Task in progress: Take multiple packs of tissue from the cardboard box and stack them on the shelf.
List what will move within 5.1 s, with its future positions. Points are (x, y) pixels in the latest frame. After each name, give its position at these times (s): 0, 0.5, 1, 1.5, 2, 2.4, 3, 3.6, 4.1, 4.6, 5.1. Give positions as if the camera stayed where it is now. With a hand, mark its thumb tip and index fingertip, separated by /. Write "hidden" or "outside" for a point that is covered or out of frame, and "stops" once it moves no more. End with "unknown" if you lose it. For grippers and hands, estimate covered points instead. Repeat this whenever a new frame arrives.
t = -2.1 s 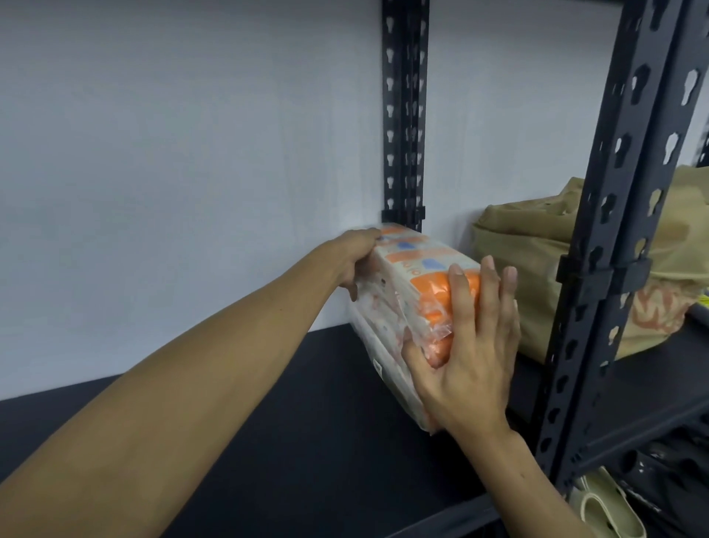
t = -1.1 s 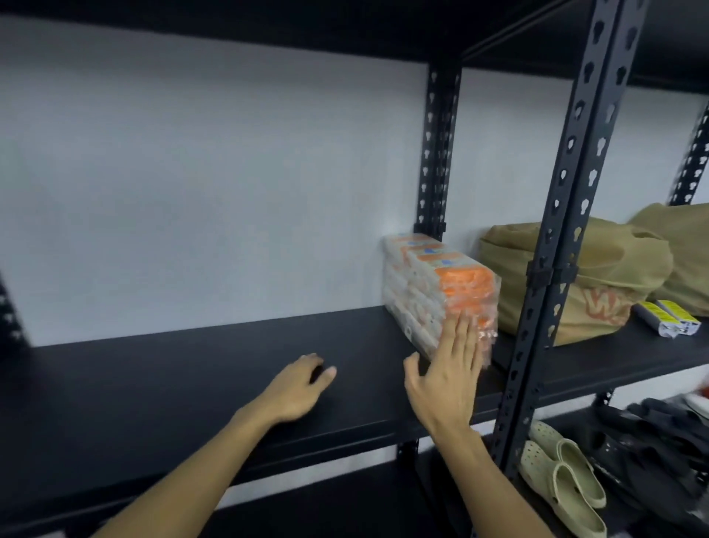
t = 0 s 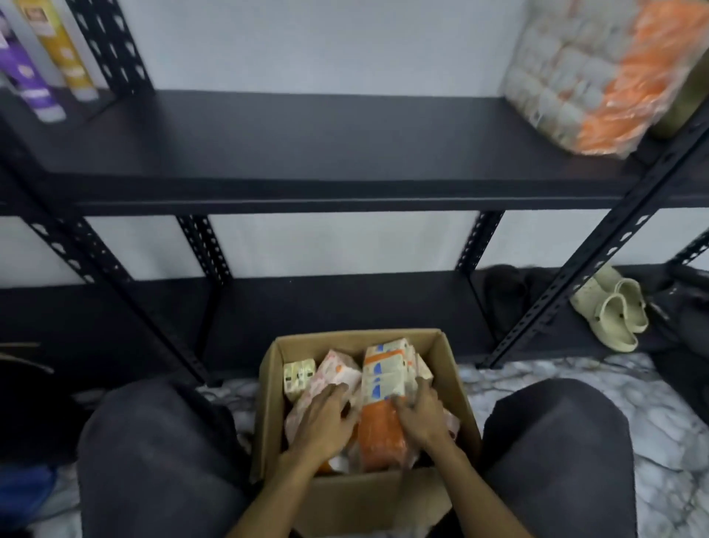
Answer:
long orange and white tissue multipack: (385, 402) (376, 406) (371, 355) (385, 195) (385, 55) (371, 108) (371, 111) (363, 116) (358, 95) (354, 86) (356, 96)
left hand: (359, 402)/(348, 383) (362, 393)/(357, 399) (365, 360)/(363, 351) (365, 220)/(360, 197) (376, 53)/(373, 66) (367, 103)/(365, 108) (358, 89)/(336, 95) (333, 87)/(317, 87) (362, 73)/(344, 103) (356, 63)/(328, 89) (358, 92)/(322, 77)
right hand: (393, 395)/(416, 381) (389, 406)/(398, 398) (393, 360)/(402, 348) (413, 220)/(420, 191) (418, 60)/(403, 66) (391, 103)/(381, 106) (388, 105)/(378, 98) (360, 97)/(360, 81) (325, 147)/(345, 126) (350, 131)/(362, 127) (358, 161)/(362, 108)

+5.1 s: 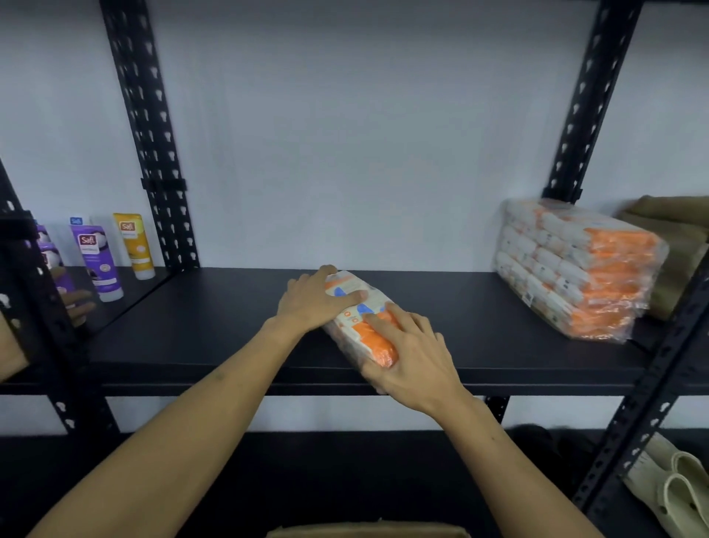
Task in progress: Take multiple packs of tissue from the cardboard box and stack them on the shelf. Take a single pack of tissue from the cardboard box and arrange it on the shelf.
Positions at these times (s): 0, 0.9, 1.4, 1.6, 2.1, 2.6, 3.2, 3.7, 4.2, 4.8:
long orange and white tissue multipack: (359, 318) (483, 315) (551, 179) (569, 193) (564, 194) (575, 195) (576, 195) (579, 196) (591, 192) (582, 198)
left hand: (365, 292)/(336, 273) (448, 315)/(438, 309) (471, 314)/(442, 294) (472, 314)/(442, 293) (472, 313)/(442, 292) (472, 313)/(443, 293) (472, 313)/(443, 293) (471, 313)/(443, 294) (464, 318)/(446, 306) (420, 377)/(407, 355)
right hand: (362, 359)/(366, 310) (517, 336)/(522, 305) (588, 188)/(602, 163) (590, 189)/(597, 174) (572, 192)/(601, 166) (583, 232)/(617, 184) (576, 227)/(615, 182) (598, 209)/(623, 183) (589, 225)/(623, 194) (484, 364)/(482, 344)

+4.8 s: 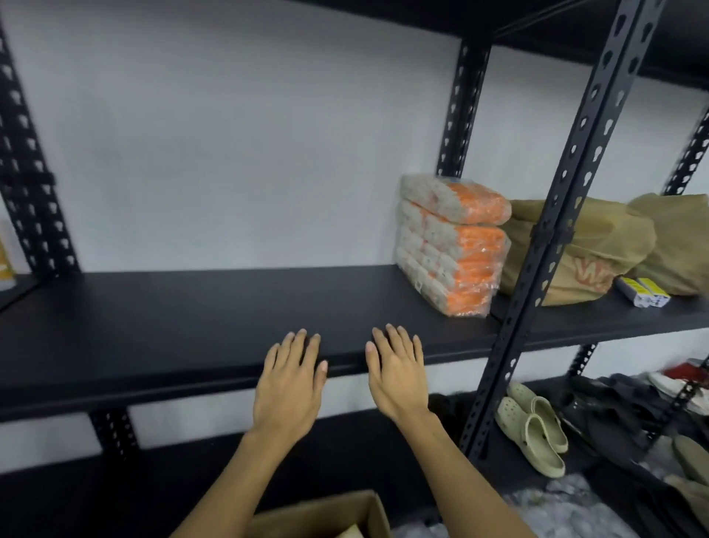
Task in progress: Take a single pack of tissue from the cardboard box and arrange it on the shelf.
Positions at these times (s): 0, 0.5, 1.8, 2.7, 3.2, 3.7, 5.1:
flat orange and white tissue pack: hidden outside outside outside (185, 368) (221, 335) (238, 343)
flat orange and white tissue pack: hidden outside outside outside (341, 346) (313, 326) (279, 524)
left hand: (321, 363)/(311, 344) outside/(263, 515) outside outside (121, 349)/(125, 357) (196, 318)/(183, 331) (205, 327)/(210, 322)
right hand: (375, 344)/(377, 328) (320, 516)/(329, 483) outside (310, 531)/(307, 537) (397, 324)/(393, 327) (305, 357)/(304, 352) (279, 452)/(276, 446)

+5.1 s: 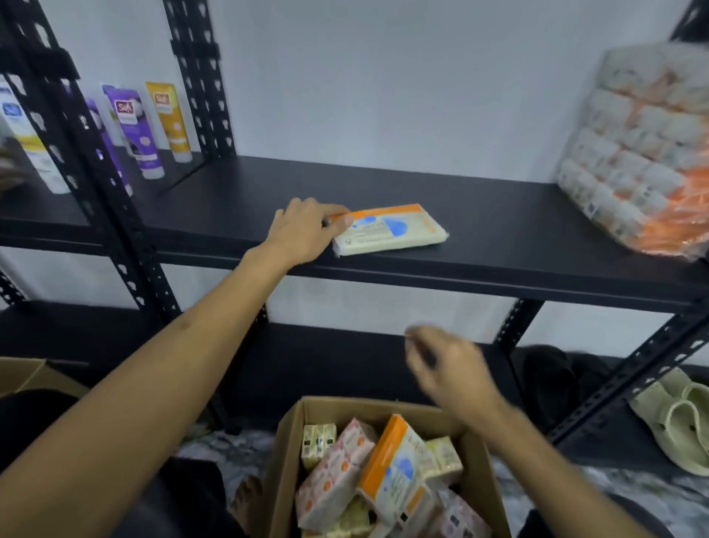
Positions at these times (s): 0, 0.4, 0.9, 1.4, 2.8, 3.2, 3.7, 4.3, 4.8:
flat orange and white tissue pack: (388, 228) (398, 233) (394, 232) (408, 233) (381, 234) (366, 217) (311, 180) (254, 161) (244, 159)
left hand: (348, 213)/(350, 211) (381, 219)/(385, 210) (392, 220)/(403, 207) (387, 214)/(387, 207) (333, 208)/(329, 195) (239, 191)/(228, 179) stops
right hand: (413, 346)/(408, 340) (421, 220)/(414, 221) (412, 218)/(405, 220) (444, 216)/(443, 211) (397, 215)/(396, 203) (344, 213)/(334, 197) (288, 175)/(284, 165) (230, 160)/(237, 153) (221, 145)/(240, 147)

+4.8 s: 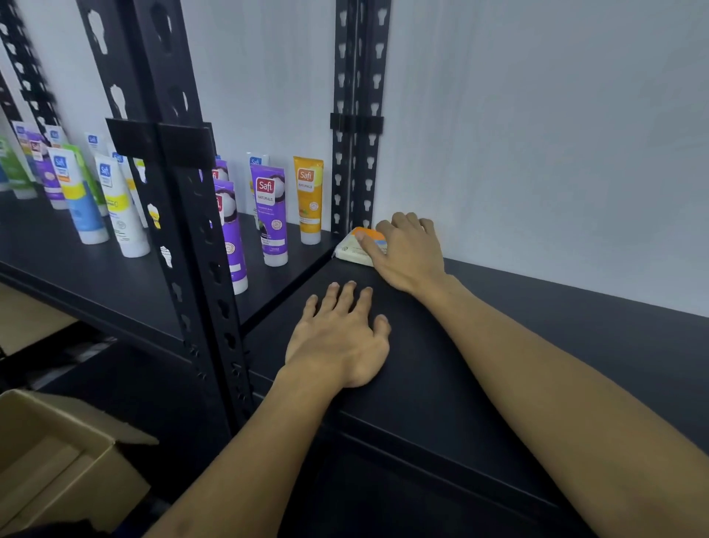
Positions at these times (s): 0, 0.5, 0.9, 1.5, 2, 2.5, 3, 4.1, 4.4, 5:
left hand: (380, 311)/(367, 281) (379, 311)/(366, 281) (381, 315)/(365, 293) outside/(478, 446) outside outside outside outside/(693, 425) (705, 448)/(643, 391) outside/(695, 422)
right hand: (363, 235)/(382, 236) (468, 277)/(468, 270) (605, 402)/(593, 398) outside outside outside outside outside outside outside

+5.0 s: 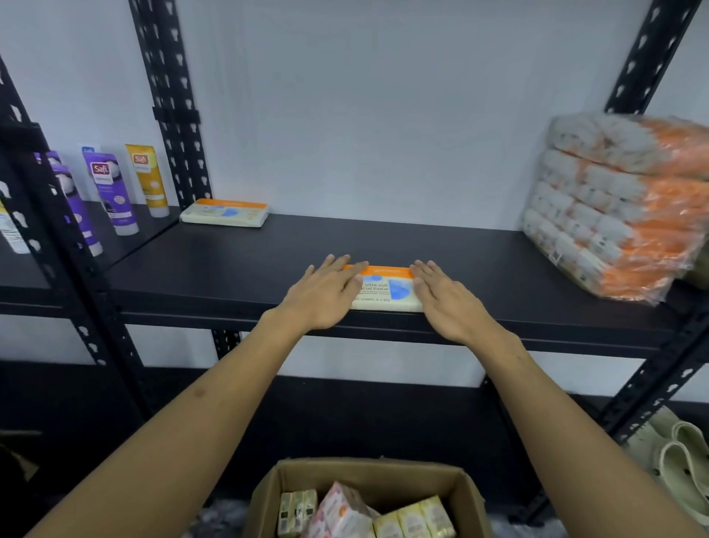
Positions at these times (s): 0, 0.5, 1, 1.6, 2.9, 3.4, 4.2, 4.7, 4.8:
flat orange and white tissue pack: (387, 288) (385, 290) (384, 290) (338, 277) (216, 203) (223, 200) stops
left hand: (360, 276)/(365, 261) (371, 280)/(375, 263) (379, 279)/(382, 264) (218, 244)/(206, 238) (218, 246)/(196, 231) stops
right hand: (417, 279)/(412, 265) (401, 279)/(397, 268) (393, 281)/(389, 270) (334, 282)/(351, 258) (205, 218)/(218, 197) (213, 214)/(213, 199) (210, 215)/(211, 198) stops

